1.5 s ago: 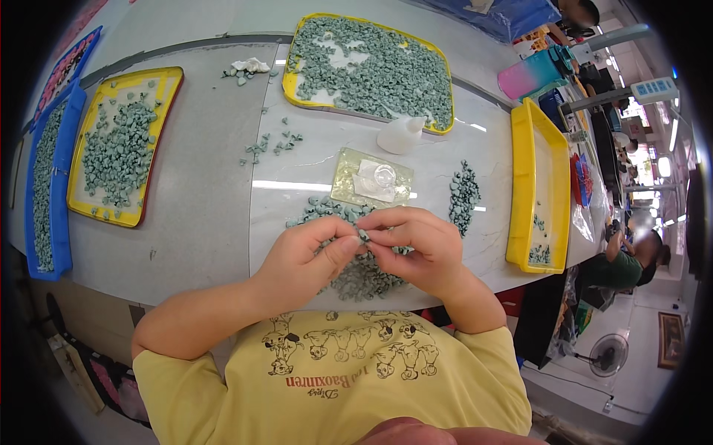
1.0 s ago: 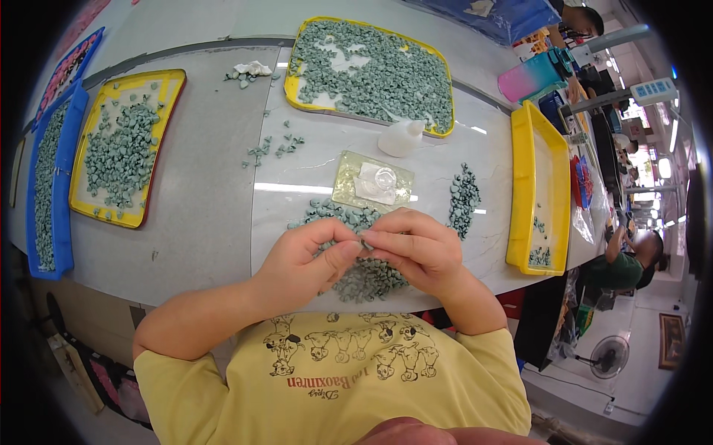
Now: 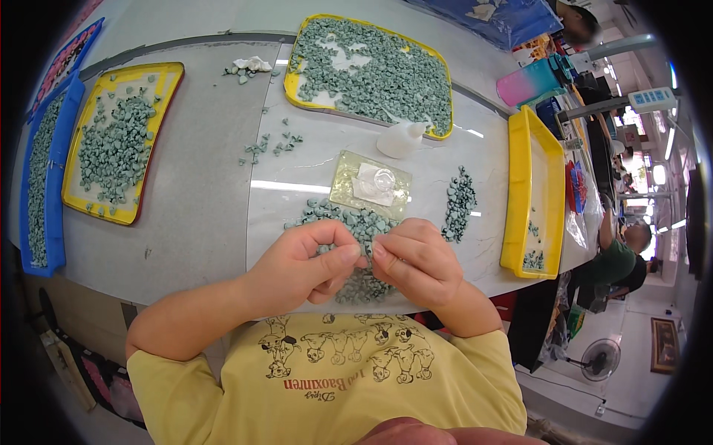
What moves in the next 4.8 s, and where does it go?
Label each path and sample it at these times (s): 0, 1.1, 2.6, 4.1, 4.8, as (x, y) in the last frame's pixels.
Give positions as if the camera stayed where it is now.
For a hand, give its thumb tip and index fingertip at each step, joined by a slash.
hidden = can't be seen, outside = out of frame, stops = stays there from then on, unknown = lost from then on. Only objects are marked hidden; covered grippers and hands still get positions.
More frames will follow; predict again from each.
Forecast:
small gray-green plastic piece: (369, 258) (351, 232) hidden hidden hidden
left hand: (353, 248)/(352, 263) (340, 242)/(339, 251) (282, 221)/(286, 215) (239, 199)/(247, 209) (279, 251)/(288, 244)
right hand: (372, 259)/(379, 251) (354, 242)/(356, 234) (398, 228)/(395, 220) (294, 269)/(282, 258) (352, 229)/(344, 220)

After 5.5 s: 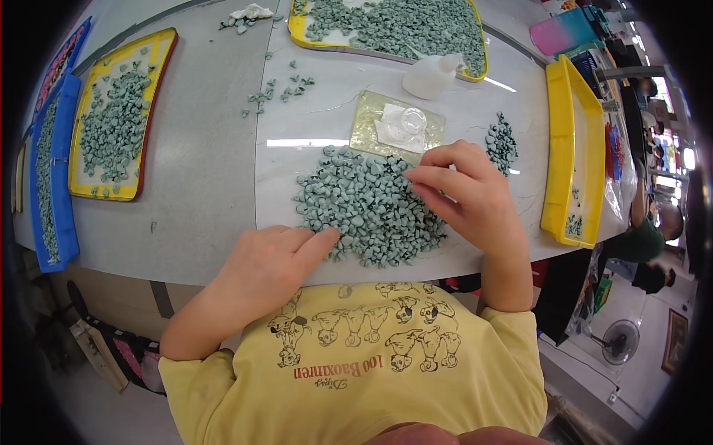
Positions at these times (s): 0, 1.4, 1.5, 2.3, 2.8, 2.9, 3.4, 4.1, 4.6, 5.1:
small gray-green plastic piece: hidden hidden hidden hidden hidden hidden hidden (520, 117) (499, 108) (496, 99)
handful of gray-green plastic pieces: hidden (211, 225) (209, 227) (243, 225) (310, 221) (337, 220) (313, 93) (374, 147) (386, 148) (388, 141)
left hand: (307, 259)/(328, 236) (195, 190)/(221, 213) (193, 191)/(219, 215) (166, 223)/(188, 236) (307, 201)/(341, 219) (376, 109)/(405, 134) (345, 34)/(365, 41) (414, 103)/(417, 102) (417, 93)/(424, 112) (399, 88)/(410, 121)
right hand: (422, 188)/(415, 175) (349, 243)/(334, 234) (343, 244)/(328, 235) (259, 247)/(237, 240) (523, 199)/(538, 163) (598, 144)/(599, 112) (544, 108)/(541, 96) (515, 124)/(518, 115) (504, 121)/(506, 111) (507, 123)/(510, 104)

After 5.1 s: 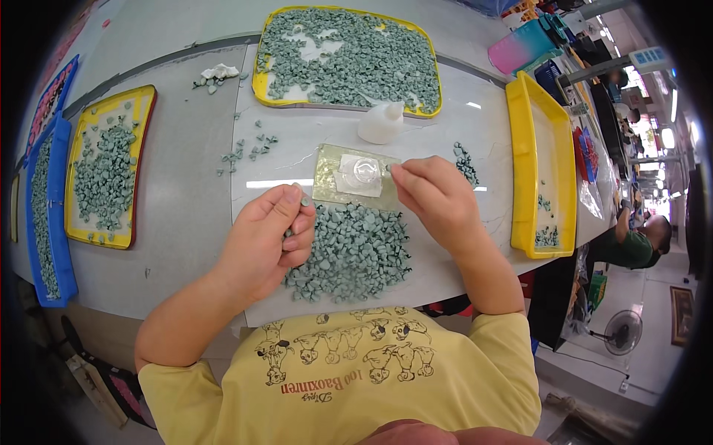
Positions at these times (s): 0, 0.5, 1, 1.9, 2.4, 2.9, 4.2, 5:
small gray-green plastic piece: (389, 168) (357, 174) (345, 176) (324, 201) (317, 223) (299, 244) hidden hidden
handful of gray-green plastic pieces: (290, 228) (269, 220) hidden hidden hidden hidden hidden hidden
left hand: (294, 188)/(305, 210) (294, 200)/(302, 204) (276, 201)/(278, 224) (277, 218)/(286, 234) (287, 228)/(298, 247) (280, 247)/(286, 262) (300, 251)/(296, 252) (309, 255)/(305, 257)
right hand: (403, 185)/(400, 170) (379, 196)/(366, 176) (367, 198)/(352, 177) (332, 205)/(333, 202) (325, 232)/(322, 223) (313, 249)/(302, 246) (353, 214)/(334, 196) (350, 232)/(327, 215)

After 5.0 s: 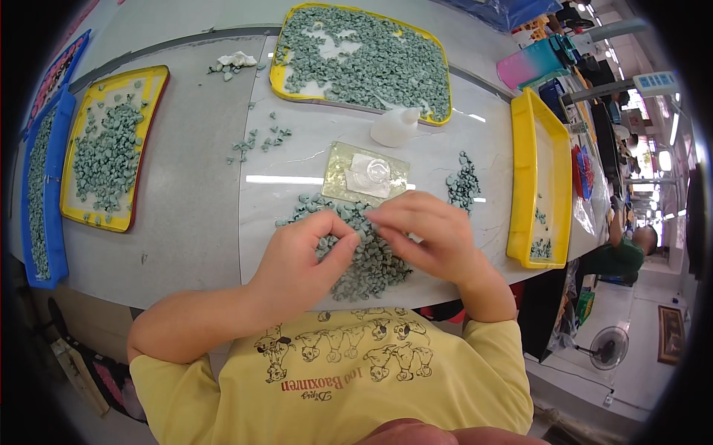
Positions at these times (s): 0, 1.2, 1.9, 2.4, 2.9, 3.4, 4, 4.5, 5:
small gray-green plastic piece: hidden (431, 175) (406, 170) (387, 176) (391, 187) (359, 223) (336, 237) (314, 241) (311, 243)
left hand: (353, 244)/(346, 246) (337, 207)/(352, 205) (339, 209)/(353, 205) (329, 209)/(344, 212) (327, 215)/(328, 220) (326, 214)/(325, 239) (322, 218)/(320, 248) (294, 229)/(296, 258) (298, 232)/(300, 253)
right hand: (392, 224)/(378, 205) (438, 176)/(440, 171) (417, 185)/(416, 175) (406, 192)/(401, 179) (397, 199)/(399, 191) (363, 234)/(367, 225) (348, 248)/(344, 241) (328, 258)/(316, 251) (320, 252)/(314, 248)

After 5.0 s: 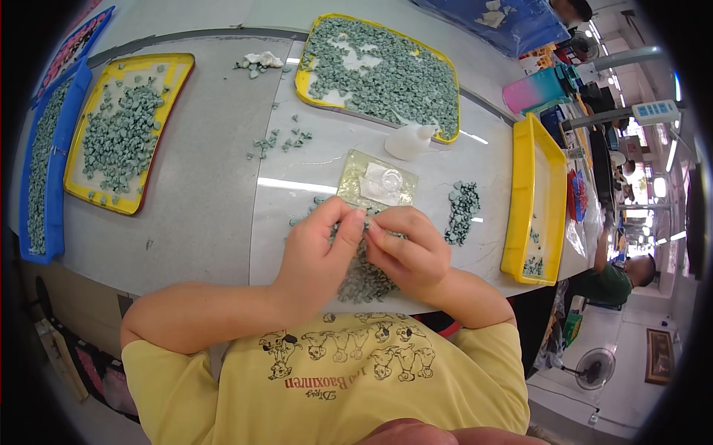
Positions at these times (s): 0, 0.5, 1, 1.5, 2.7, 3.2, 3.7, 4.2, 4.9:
small gray-green plastic piece: hidden hidden hidden (381, 213) (412, 177) (423, 175) (394, 208) (370, 226) hidden
left hand: (359, 215)/(353, 234) (367, 208)/(375, 223) (368, 208)/(376, 214) (371, 219)/(373, 226) (367, 205)/(379, 202) (359, 199)/(362, 203) (364, 202)/(350, 239) (359, 207)/(340, 246) (355, 214)/(344, 259)
right hand: (370, 234)/(373, 227) (477, 184)/(474, 175) (412, 221)/(418, 207) (388, 226)/(388, 208) (425, 195)/(421, 177) (428, 190)/(429, 177) (399, 216)/(400, 210) (377, 239)/(376, 231) (396, 222)/(393, 208)

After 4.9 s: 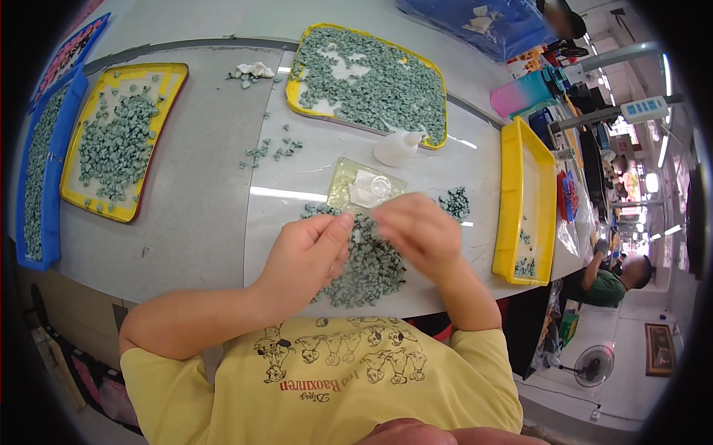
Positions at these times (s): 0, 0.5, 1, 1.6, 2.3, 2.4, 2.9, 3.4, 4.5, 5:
small gray-green plastic piece: hidden hidden (382, 223) (400, 186) (397, 189) (388, 198) (361, 225) (355, 228) hidden hidden
left hand: (346, 216)/(336, 256) (351, 209)/(361, 222) (370, 226)/(379, 234) (357, 226)/(368, 224) (348, 220)/(354, 215) (344, 218)/(346, 221) (344, 219)/(350, 234) (344, 228)/(341, 240) (354, 221)/(367, 228) (359, 226)/(364, 228)
right hand: (385, 224)/(381, 210) (439, 205)/(436, 193) (388, 234)/(393, 221) (410, 199)/(408, 188) (402, 198)/(403, 192) (394, 205)/(393, 202) (367, 234)/(371, 227) (357, 244)/(362, 233) (405, 213)/(399, 198) (383, 234)/(382, 221)

